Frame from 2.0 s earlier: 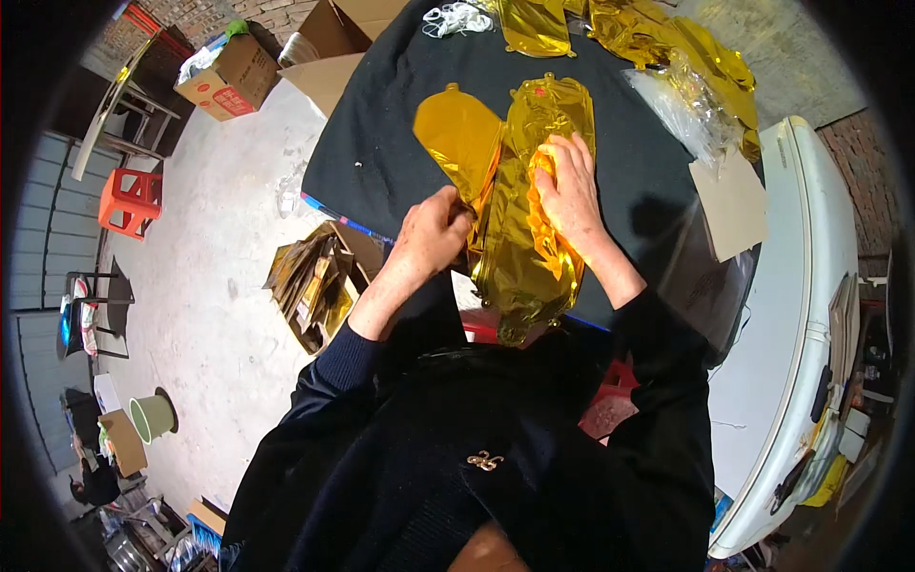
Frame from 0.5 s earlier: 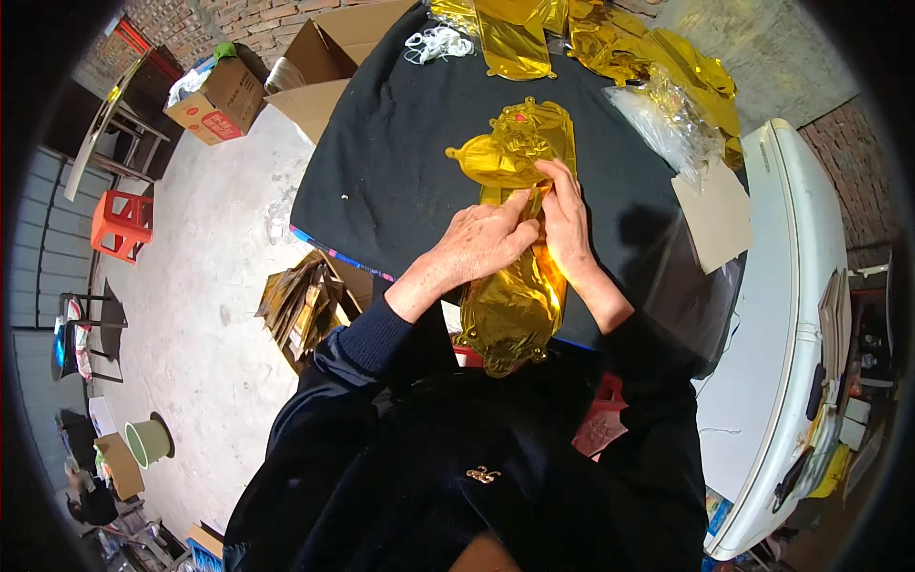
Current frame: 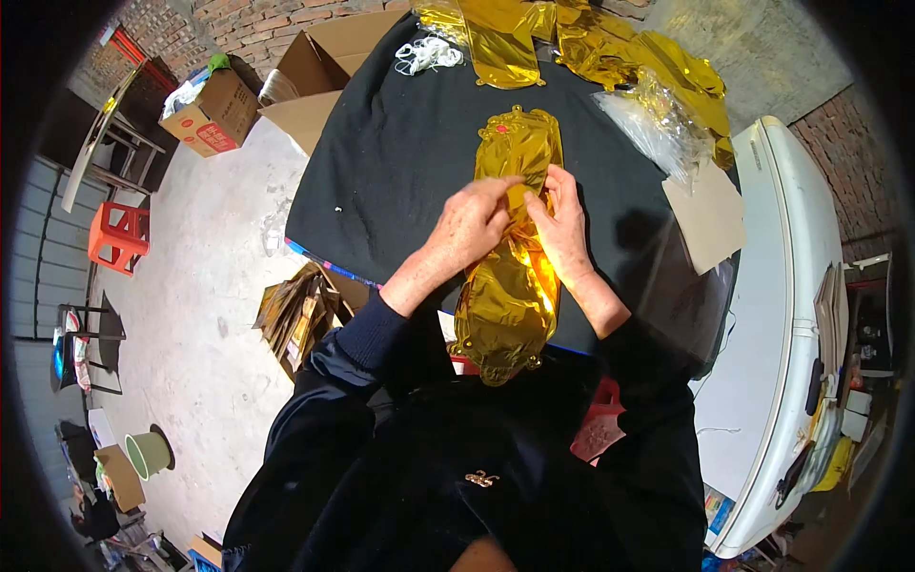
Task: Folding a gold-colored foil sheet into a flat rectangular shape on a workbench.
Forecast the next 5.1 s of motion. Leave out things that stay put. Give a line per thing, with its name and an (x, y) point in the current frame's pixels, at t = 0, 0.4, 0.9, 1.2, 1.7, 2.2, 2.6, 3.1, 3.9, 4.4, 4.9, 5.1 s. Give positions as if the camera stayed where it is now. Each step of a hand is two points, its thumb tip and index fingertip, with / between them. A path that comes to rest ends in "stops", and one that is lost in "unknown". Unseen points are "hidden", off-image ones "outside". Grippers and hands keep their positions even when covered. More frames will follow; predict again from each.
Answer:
left hand: (500, 211)/(520, 173) (515, 214)/(517, 177) (490, 260)/(474, 236) (470, 315)/(451, 318) (470, 328)/(459, 329) (515, 227)/(521, 185) (534, 237)/(533, 186) (540, 233)/(533, 183) (541, 237)/(539, 187) (538, 230)/(530, 179) (526, 213)/(522, 173) (527, 211)/(522, 165)
right hand: (528, 195)/(546, 168) (533, 174)/(553, 152) (532, 170)/(538, 167) (532, 169)/(538, 163) (533, 169)/(542, 163) (533, 172)/(544, 165) (540, 170)/(544, 165) (545, 172)/(544, 165) (582, 166)/(583, 162) (548, 177)/(562, 187) stops

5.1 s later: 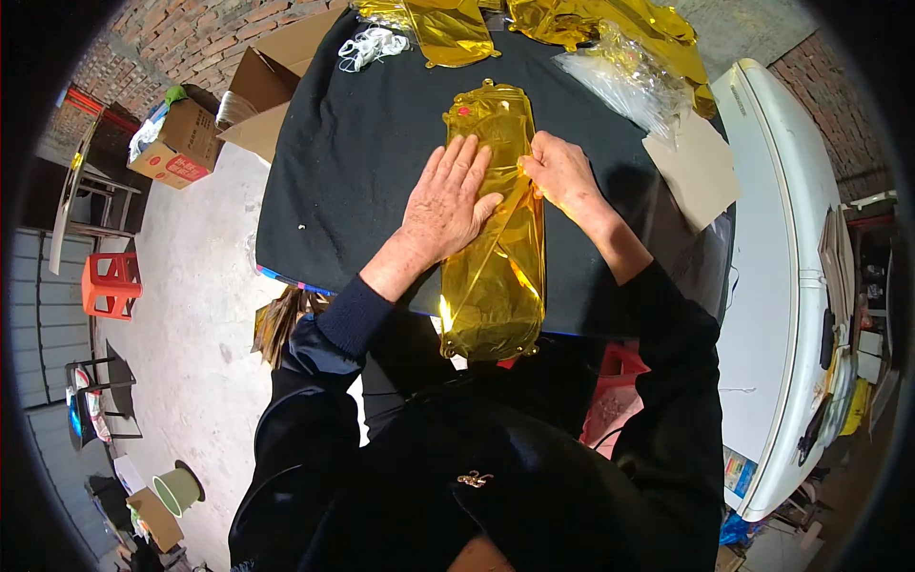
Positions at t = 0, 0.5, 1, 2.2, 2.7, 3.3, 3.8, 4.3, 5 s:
gold foil balloon sheet: (493, 222) (493, 219) (495, 215) (494, 224) (493, 222) (492, 223) (468, 224) (463, 215) (455, 221)
left hand: (499, 194)/(486, 147) (509, 215)/(500, 159) (509, 218)/(501, 162) (510, 215)/(505, 158) (508, 216)/(505, 161) (509, 221)/(503, 160) (487, 233)/(526, 191) (493, 261)/(516, 189) (502, 262)/(508, 194)
right hand: (523, 155)/(541, 160) (536, 145)/(539, 131) (515, 192)/(522, 137) (525, 269)/(520, 209) (556, 166)/(549, 141) (504, 112)/(524, 68) (545, 157)/(555, 148) (573, 194)/(578, 188) (535, 208)/(518, 172)

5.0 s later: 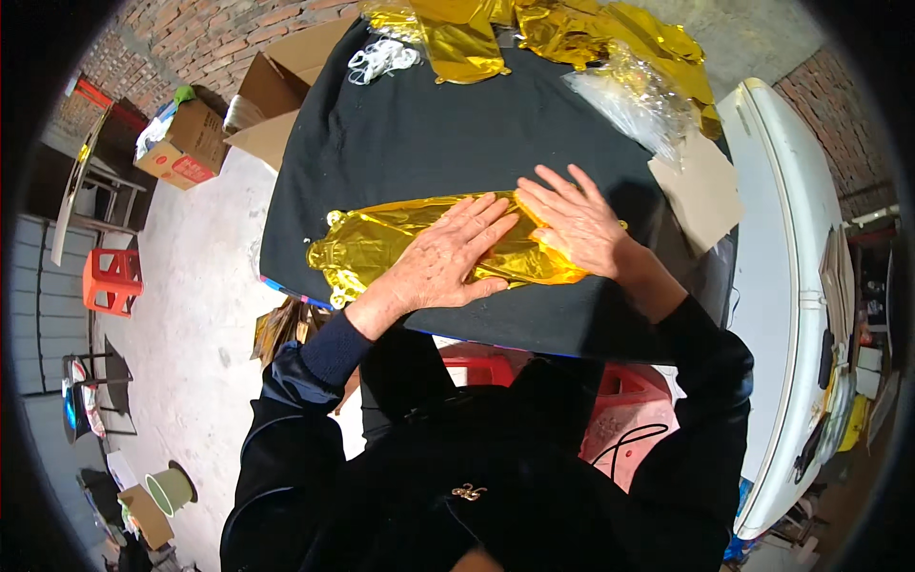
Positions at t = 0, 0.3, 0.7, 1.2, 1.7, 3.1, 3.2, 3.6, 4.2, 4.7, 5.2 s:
left hand: (506, 283)/(514, 215) (501, 278)/(514, 213) (495, 276)/(511, 215) (493, 252)/(512, 213) (491, 236)/(515, 202) (505, 238)/(527, 205) (506, 241)/(529, 210) (519, 244)/(540, 216) (505, 243)/(533, 212) (504, 259)/(526, 209) (510, 255)/(513, 195)
right hand: (540, 229)/(524, 192) (575, 233)/(558, 196) (583, 285)/(570, 250) (576, 247)/(576, 231) (605, 221)/(581, 233) (432, 398)/(409, 389) (407, 349)/(384, 327) (387, 401)/(368, 388) (609, 242)/(554, 269) (571, 244)/(553, 231) (578, 231)/(562, 219)

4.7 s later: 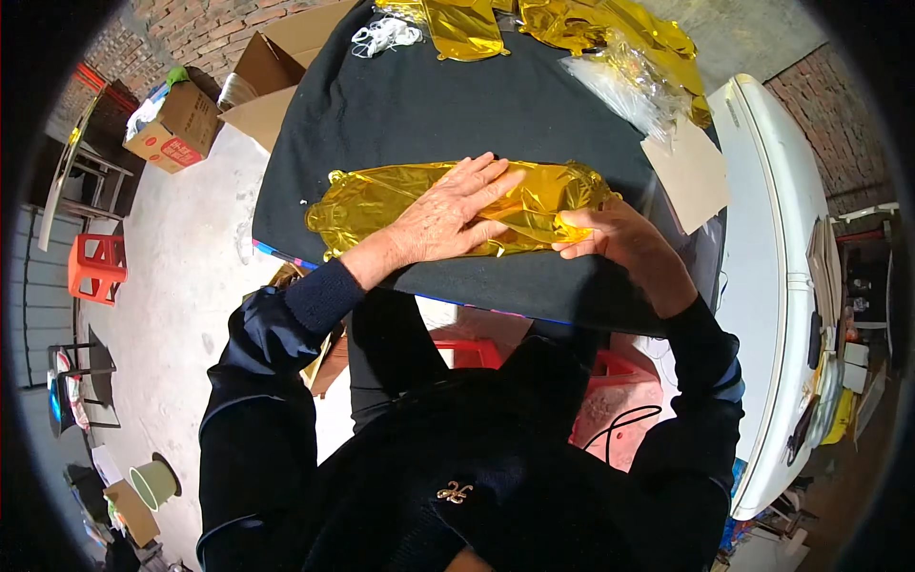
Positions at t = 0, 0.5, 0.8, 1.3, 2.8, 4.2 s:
left hand: (501, 227)/(524, 178) (507, 223)/(511, 165) (503, 220)/(509, 170) (505, 217)/(509, 167) (487, 203)/(511, 174) (540, 214)/(536, 164)
right hand: (569, 211)/(549, 202) (574, 201)/(558, 190) (574, 188)/(558, 177) (570, 197)/(567, 159) (611, 162)/(610, 140) (568, 228)/(555, 202)

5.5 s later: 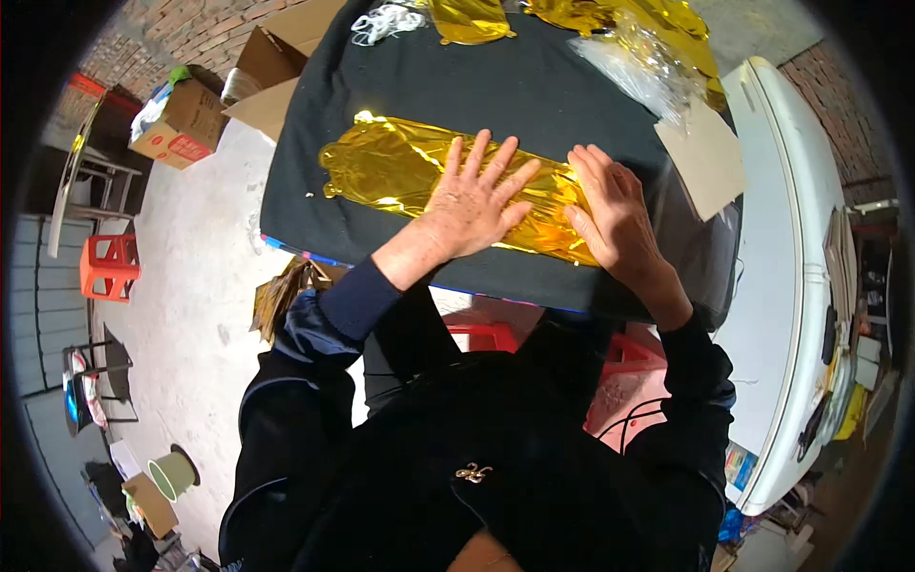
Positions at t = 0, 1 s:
left hand: (527, 207)/(537, 160) (502, 177)/(518, 166)
right hand: (579, 211)/(581, 166) (460, 290)/(450, 220)

